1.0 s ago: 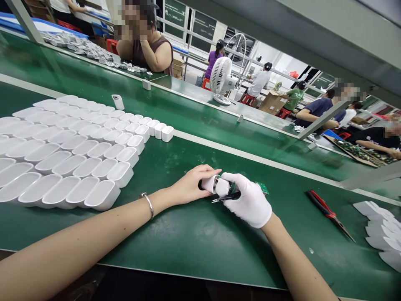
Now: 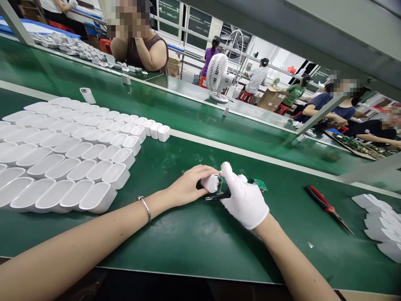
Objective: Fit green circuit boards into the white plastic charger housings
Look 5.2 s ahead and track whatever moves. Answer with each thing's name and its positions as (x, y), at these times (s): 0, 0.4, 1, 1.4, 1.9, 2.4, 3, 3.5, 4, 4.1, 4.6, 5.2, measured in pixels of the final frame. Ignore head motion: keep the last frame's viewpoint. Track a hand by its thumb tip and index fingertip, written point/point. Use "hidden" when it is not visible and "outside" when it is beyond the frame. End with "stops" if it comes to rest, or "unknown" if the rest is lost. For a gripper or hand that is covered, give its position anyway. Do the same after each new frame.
black tweezers: (219, 196) (229, 194) (224, 200) (231, 140) (175, 133) (196, 155) (239, 167) (241, 170) (224, 193) (224, 194) (224, 195) (223, 197)
white charger housing: (210, 183) (211, 181) (215, 186) (219, 145) (184, 121) stops
white charger housing: (164, 133) (164, 133) (164, 133) (164, 133) (171, 133) (193, 163) (204, 178) (205, 177) stops
green circuit board: hidden hidden hidden (238, 183) hidden hidden hidden hidden (216, 178) stops
left hand: (208, 188)/(222, 175) (208, 183)/(221, 170) (212, 198)/(215, 157) (201, 165)/(200, 174) (181, 165)/(185, 148) (192, 169)/(182, 137) (203, 192)/(207, 152) (204, 189)/(207, 174) (202, 179)/(211, 169) (202, 178)/(212, 168) stops
right hand: (227, 191)/(224, 161) (220, 190)/(221, 166) (218, 194)/(214, 172) (225, 146)/(228, 147) (178, 138)/(170, 127) (190, 161)/(193, 165) (233, 176)/(236, 169) (235, 173)/(237, 172) (222, 183)/(221, 173) (223, 183)/(219, 177) (222, 182)/(219, 172) (217, 185)/(215, 170)

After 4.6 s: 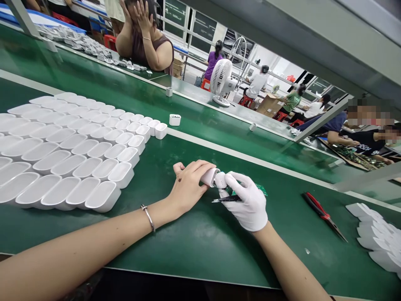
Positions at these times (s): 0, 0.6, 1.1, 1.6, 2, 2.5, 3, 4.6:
black tweezers: (227, 199) (227, 200) (228, 204) (230, 204) (232, 205) (243, 198) (252, 193) (249, 166)
white charger housing: (209, 176) (210, 178) (210, 177) (213, 177) (212, 179) (218, 193) (218, 194) (215, 181)
green circuit board: (219, 180) (218, 179) (219, 181) (221, 180) (222, 181) (226, 187) (230, 193) (215, 180)
left hand: (201, 179)/(216, 169) (203, 179)/(216, 169) (203, 177)/(217, 169) (204, 177)/(219, 169) (207, 179)/(219, 170) (220, 189)/(225, 182) (219, 191)/(224, 180) (217, 188)/(225, 172)
right hand: (226, 185)/(224, 176) (221, 188)/(220, 174) (223, 188)/(227, 177) (225, 187)/(225, 176) (226, 193)/(228, 172) (229, 186)/(226, 178) (238, 181)/(226, 179) (247, 172)/(242, 162)

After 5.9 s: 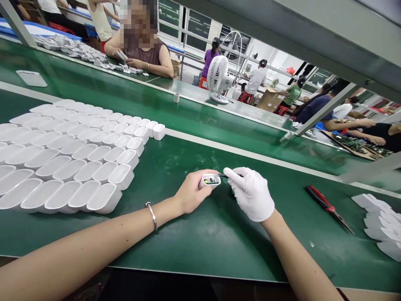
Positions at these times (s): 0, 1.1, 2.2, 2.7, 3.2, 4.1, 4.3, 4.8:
black tweezers: (227, 176) (226, 181) (186, 128) (194, 143) (224, 153) (275, 170) (264, 175) (246, 193)
white charger housing: (210, 181) (213, 187) (199, 127) stops
white charger housing: (159, 131) (159, 131) (159, 131) (192, 146) (219, 163) (207, 173) (203, 174) (205, 182)
green circuit board: (211, 180) (214, 187) hidden hidden hidden hidden hidden hidden
green circuit board: (262, 186) (262, 186) (262, 186) (262, 186) (262, 186) (264, 181) (262, 179) (227, 183)
left hand: (208, 188)/(221, 178) (209, 193)/(223, 180) (179, 169)/(186, 168) (179, 167)/(189, 167) (200, 168)/(206, 167) (202, 179)/(210, 172) (196, 175)/(198, 151) (204, 194)/(215, 167)
right hand: (236, 180)/(223, 171) (237, 183)/(225, 178) (182, 131)/(182, 123) (190, 148)/(191, 149) (253, 174)/(258, 168) (267, 179)/(266, 168) (261, 186)/(256, 176) (234, 188)/(234, 175)

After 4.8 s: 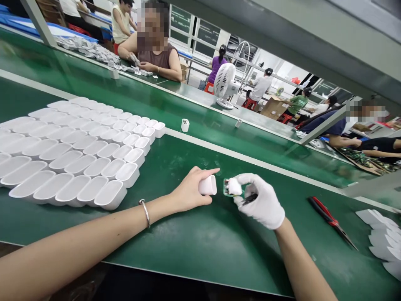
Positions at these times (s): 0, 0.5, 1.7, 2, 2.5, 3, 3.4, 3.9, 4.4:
black tweezers: (249, 199) (229, 215) (234, 189) (235, 183) (231, 184) (231, 190) (234, 190) (236, 192) (229, 155)
white charger housing: (208, 186) (208, 191) (220, 193) (218, 189) (216, 189) (220, 196) (221, 197) (222, 197) (220, 158)
green circuit board: (232, 187) (218, 192) (220, 195) (217, 190) (214, 190) (216, 196) (217, 196) (217, 197) hidden
left hand: (206, 197)/(219, 171) (205, 199)/(225, 173) (213, 199)/(228, 184) (212, 200)/(225, 181) (204, 202)/(224, 185) (206, 205)/(227, 193) (207, 205)/(228, 194) (206, 206)/(229, 191) (199, 184)/(206, 166)
right hand: (237, 194)/(238, 181) (226, 198)/(218, 192) (237, 193)/(232, 175) (238, 190)/(231, 174) (250, 191)/(229, 180) (246, 189)/(226, 184) (250, 190)/(230, 186) (246, 195)/(236, 183) (220, 160)/(221, 155)

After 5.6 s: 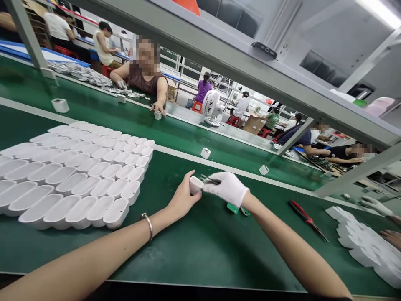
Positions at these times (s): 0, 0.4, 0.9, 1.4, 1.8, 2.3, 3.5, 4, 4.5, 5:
black tweezers: (211, 181) (230, 204) (226, 198) (222, 209) (227, 212) (217, 218) (222, 225) (233, 207) (234, 187) (226, 193)
white charger housing: (195, 185) (196, 189) (199, 193) (199, 191) (205, 199) (206, 201) (209, 201) (214, 206) (211, 200) (209, 200)
green circuit board: (232, 207) (230, 205) (219, 209) (217, 210) (217, 199) (213, 201) (214, 202) (217, 207) (211, 200) (209, 200)
left hand: (197, 191)/(194, 171) (199, 195)/(200, 177) (205, 199)/(206, 179) (203, 198)/(206, 180) (210, 208)/(216, 187) (204, 205)/(217, 189) (207, 204)/(221, 190) (216, 215)/(223, 198) (210, 212)/(218, 193) (209, 211)/(216, 187)
right hand: (203, 189)/(204, 187) (230, 210)/(223, 204) (219, 194)/(217, 192) (222, 217)/(219, 211) (222, 204)/(223, 195) (218, 206)/(215, 197) (219, 208)/(214, 197) (217, 206)/(215, 191) (237, 193)/(231, 180) (231, 198)/(224, 188)

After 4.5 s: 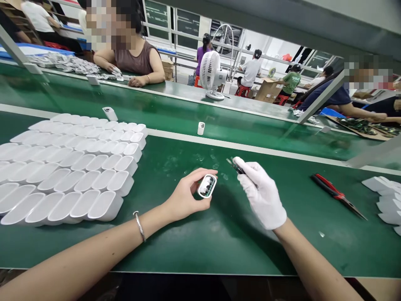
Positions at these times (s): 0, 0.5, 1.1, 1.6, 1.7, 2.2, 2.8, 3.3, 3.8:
black tweezers: (237, 167) (228, 175) (229, 139) (248, 160) (254, 188) (273, 164) (260, 170) (198, 242) (203, 263)
white charger housing: (207, 186) (206, 185) (224, 140) (225, 134) stops
white charger housing: (105, 207) (105, 207) (105, 207) (112, 209) (131, 207) (161, 201) (173, 206) (178, 222) (178, 224)
green circuit board: (257, 187) (257, 187) (257, 187) (257, 187) (259, 188) (263, 169) (256, 174) (184, 223) (184, 223)
left hand: (209, 198)/(218, 175) (209, 197)/(217, 169) (152, 177)/(149, 162) (99, 225)/(109, 224) (127, 216)/(132, 219) (170, 206)/(152, 185) (173, 215)/(166, 188) (179, 232)/(185, 203) (181, 232)/(185, 208)
right hand: (242, 174)/(233, 159) (235, 180)/(225, 170) (223, 142)/(228, 143) (251, 176)/(242, 162) (265, 199)/(248, 179) (264, 161)/(268, 164) (256, 178)/(255, 165) (193, 227)/(186, 214) (200, 232)/(183, 216)

